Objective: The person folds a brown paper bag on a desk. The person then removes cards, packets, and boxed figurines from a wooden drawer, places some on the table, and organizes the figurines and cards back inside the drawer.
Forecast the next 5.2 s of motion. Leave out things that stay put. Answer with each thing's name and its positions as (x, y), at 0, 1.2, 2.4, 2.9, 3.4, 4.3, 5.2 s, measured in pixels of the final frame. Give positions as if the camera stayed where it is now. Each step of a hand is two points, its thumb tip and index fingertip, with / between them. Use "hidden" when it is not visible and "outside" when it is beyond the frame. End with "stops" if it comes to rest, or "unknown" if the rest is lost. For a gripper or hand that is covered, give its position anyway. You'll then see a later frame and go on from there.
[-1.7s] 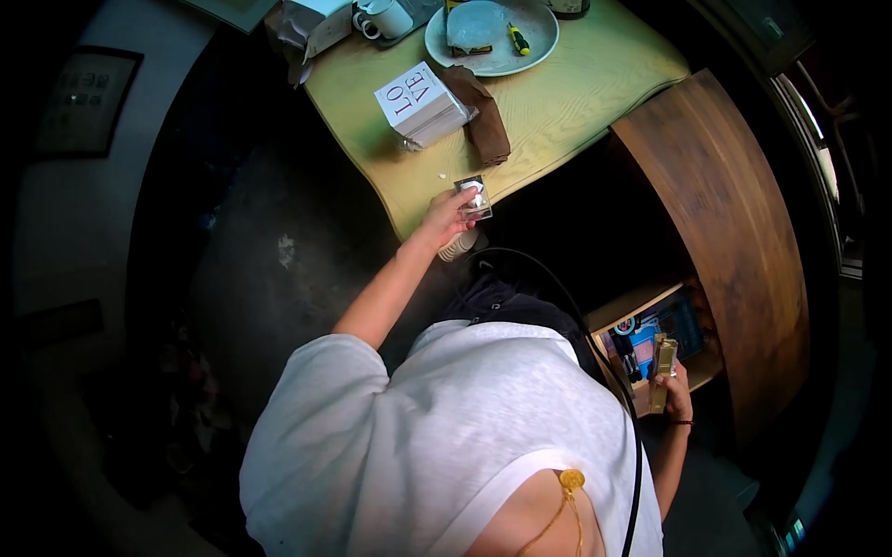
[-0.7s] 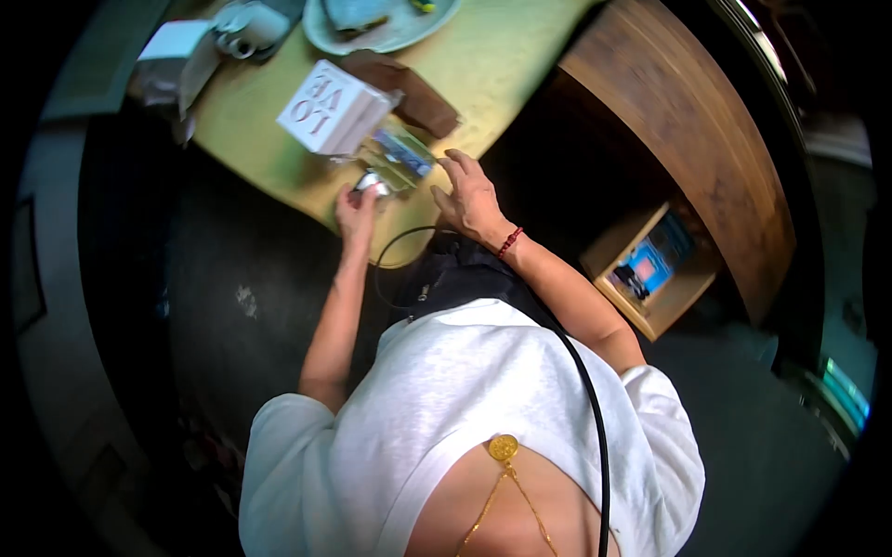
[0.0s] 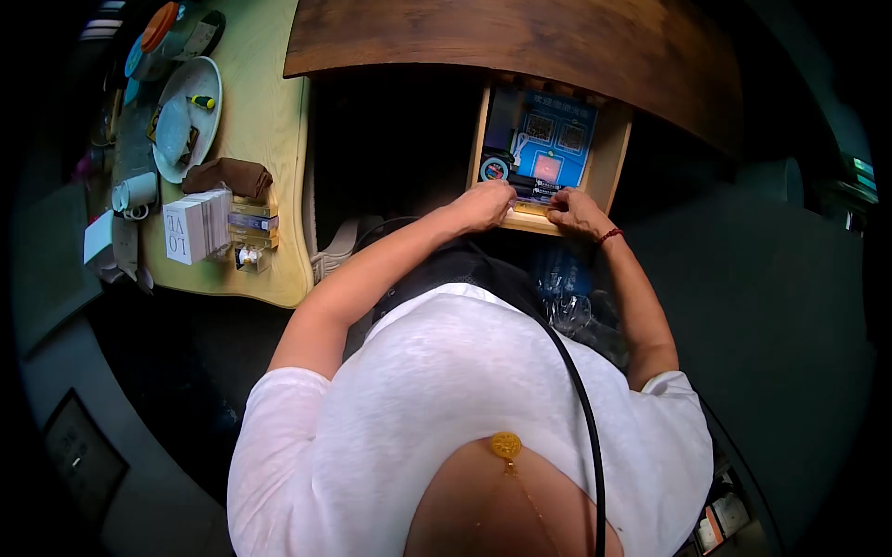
gold and purple slim box pair: (530, 207) (546, 211) (470, 177) (402, 197) (375, 223) (239, 272) (247, 266)
bunch of black pens: (535, 188) (535, 188) (536, 195) (533, 190) (514, 146) (218, 214) (236, 224)
slim dark blue box: hidden hidden hidden (543, 207) (504, 173) (240, 240) (243, 237)
left hand: (507, 207)/(509, 200) (555, 208)/(522, 206) (462, 146)/(488, 160) (384, 181)/(410, 163) (360, 236)/(383, 199) (249, 279)/(234, 271) (245, 214)/(260, 213)
right hand: (553, 217)/(555, 203) (552, 200)/(549, 187) (561, 204)/(556, 198) (544, 214)/(545, 200) (490, 170)/(502, 171) (216, 245)/(227, 242) (253, 247)/(245, 226)

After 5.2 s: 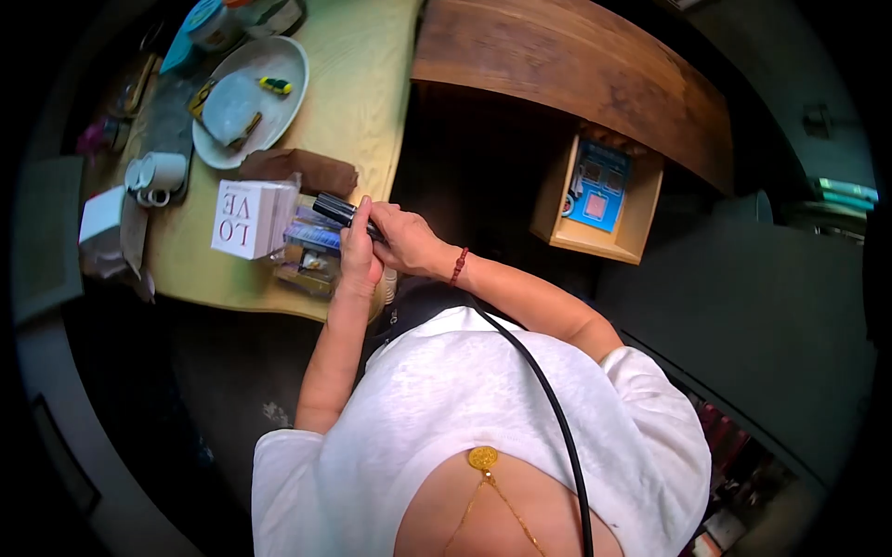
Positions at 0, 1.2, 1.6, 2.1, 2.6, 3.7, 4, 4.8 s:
bunch of black pens: (344, 214) (504, 198) (499, 208) (504, 194) (477, 202) (296, 258) (300, 256) (314, 252)
shiny purple box: (568, 165) (568, 165) (570, 162) (605, 177) (521, 195) (322, 218) stops
left hand: (370, 201)/(385, 205) (516, 194)/(519, 197) (510, 200)/(512, 203) (518, 193)/(520, 195) (491, 198)/(493, 213) (299, 258)/(292, 263) (305, 257)/(273, 271) (504, 183)/(499, 173)
right hand: (374, 240)/(368, 214) (582, 231)/(579, 223) (570, 176)/(581, 170) (619, 179)/(604, 175) (529, 197)/(514, 200) (590, 157)/(585, 154) (614, 144)/(608, 138) (615, 197)/(616, 201)

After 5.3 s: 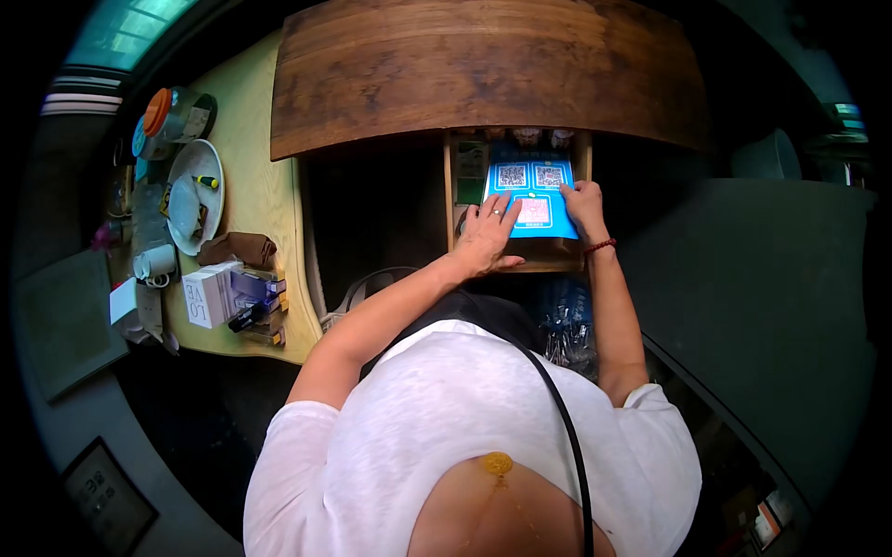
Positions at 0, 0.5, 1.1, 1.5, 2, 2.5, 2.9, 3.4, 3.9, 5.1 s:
blue QR code card: (531, 196) (484, 149) (434, 158) (420, 176) (400, 118) (370, 117) (370, 117) (432, 92) (369, 91) (330, 193)
white stocking packets: hidden (524, 178) (505, 204) (513, 197) (447, 83) (435, 93) (432, 92) (309, 117) (353, 152) (375, 127)
left hand: (514, 245)/(515, 201) (488, 185)/(487, 190) (438, 181)/(447, 189) (409, 187)/(425, 186) (386, 133)/(385, 132) (422, 131)/(429, 132) (411, 123)/(418, 122) (288, 167)/(291, 167) (340, 186)/(342, 188) (341, 208)/(344, 193)
right hand: (563, 186)/(569, 195) (570, 191)/(552, 204) (564, 201)/(555, 192) (578, 178)/(566, 171) (491, 123)/(476, 106) (450, 164)/(446, 125) (493, 112)/(507, 93) (445, 126)/(445, 141) (425, 142)/(409, 127) (404, 163)/(414, 152)

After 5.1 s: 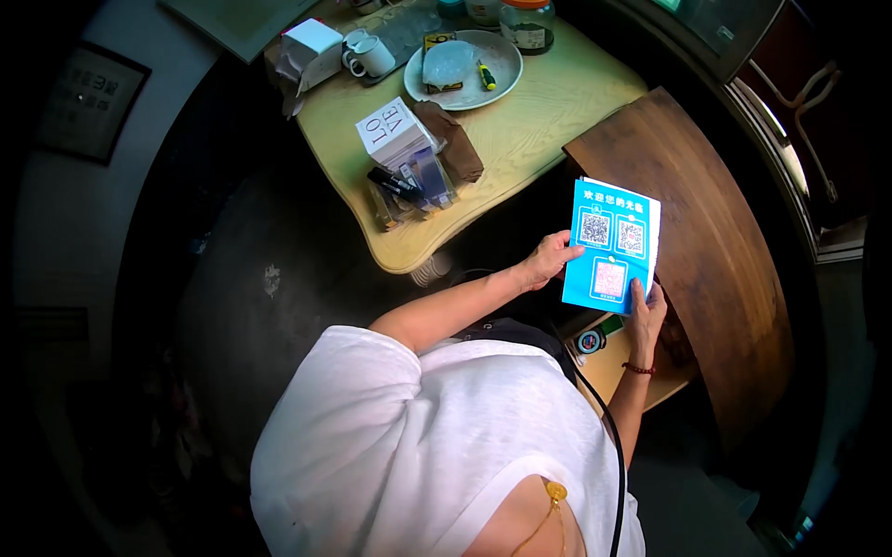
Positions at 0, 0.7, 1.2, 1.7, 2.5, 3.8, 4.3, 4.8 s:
blue QR code card: (610, 246) (312, 182) (354, 163) stops
white stocking packets: (652, 244) (338, 167) hidden hidden hidden hidden hidden hidden
white and pale green sachets: (633, 310) (633, 310) (633, 310) (633, 310) (624, 315) (599, 298) (613, 302) (609, 296)
left hand: (583, 248)/(590, 241) (304, 197)/(303, 190) (340, 170)/(340, 170) (334, 172)/(329, 177) (420, 224)/(420, 219) (587, 289)/(587, 292) (601, 298)/(602, 306) (601, 309)/(604, 305)
right hand: (637, 279)/(640, 277) (571, 260)/(569, 258) (592, 302)/(591, 303) (650, 346)/(648, 343) (625, 317)/(624, 318) (612, 326)/(615, 322) (627, 336)/(630, 330) (619, 331)/(619, 322)

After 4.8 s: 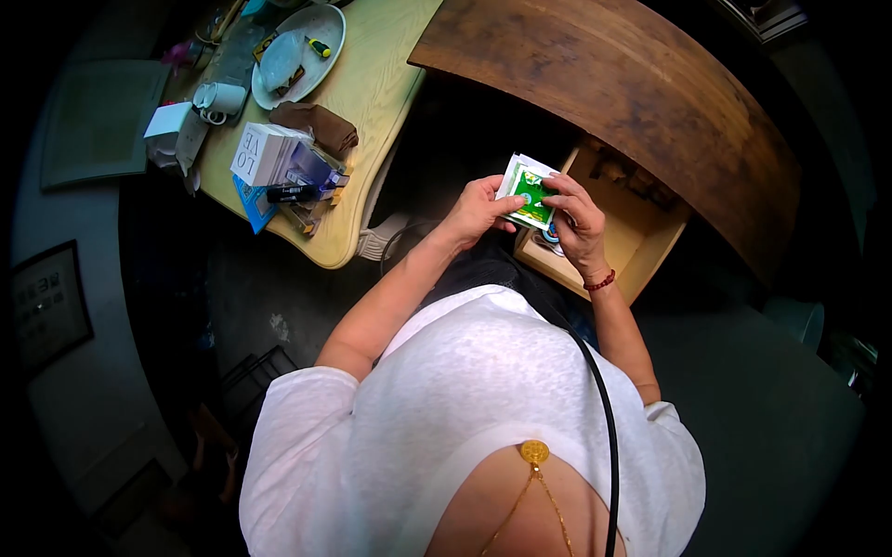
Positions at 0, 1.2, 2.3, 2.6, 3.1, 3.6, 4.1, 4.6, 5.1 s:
coiled white cable: (548, 246) (548, 246) (548, 246) (548, 246) (548, 246) (548, 246) (548, 246) (548, 242) (450, 165)
white and pale green sachets: (513, 181) (519, 178) (467, 174) (452, 171) (389, 177) (313, 162) (335, 97) (344, 97) (344, 97)
bright green sachet: (532, 196) (567, 180) (489, 179) (474, 177) (405, 177) (321, 155) (344, 97) (350, 90) (350, 90)
black and blue tape measure: (552, 233) (552, 233) (551, 225) (574, 224) (439, 147) (368, 86) (372, 76) stops
left hand: (524, 198)/(529, 190) (503, 169)/(517, 177) (479, 182)/(483, 176) (465, 181)/(469, 174) (398, 184)/(402, 177) (319, 162)/(323, 152) (340, 101)/(340, 94) (367, 122)/(360, 114) (455, 173)/(461, 172)
right hand: (560, 209)/(552, 201) (572, 190)/(566, 188) (546, 242)/(563, 204) (573, 229)/(579, 208) (450, 148)/(426, 117) (362, 102)/(367, 64) (469, 161)/(472, 151) (558, 249)/(560, 243) (461, 182)/(463, 181)

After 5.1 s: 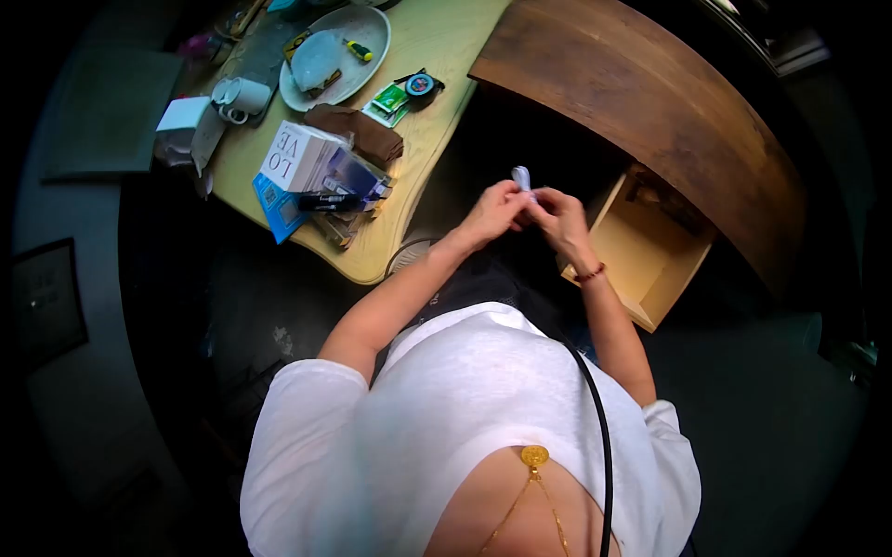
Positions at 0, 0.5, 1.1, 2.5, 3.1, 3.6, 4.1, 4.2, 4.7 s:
coiled white cable: (524, 185) (377, 110) (406, 111) stops
clear box with orange figurine: hidden (650, 197) (645, 207) (633, 261) stops
clear box with orange figurine: hidden hidden hidden (640, 197) (612, 233) stops
left hand: (524, 193)/(526, 192) (381, 110)/(381, 117) (580, 232)/(578, 225) (584, 239)/(578, 236) stops
right hand: (529, 202)/(528, 201) (633, 216)/(641, 210) (635, 220)/(642, 210) (628, 202)/(631, 192) (614, 245)/(615, 213) (595, 241)/(608, 219) (605, 229)/(607, 221) (608, 227)/(607, 220) (657, 212)/(666, 219)

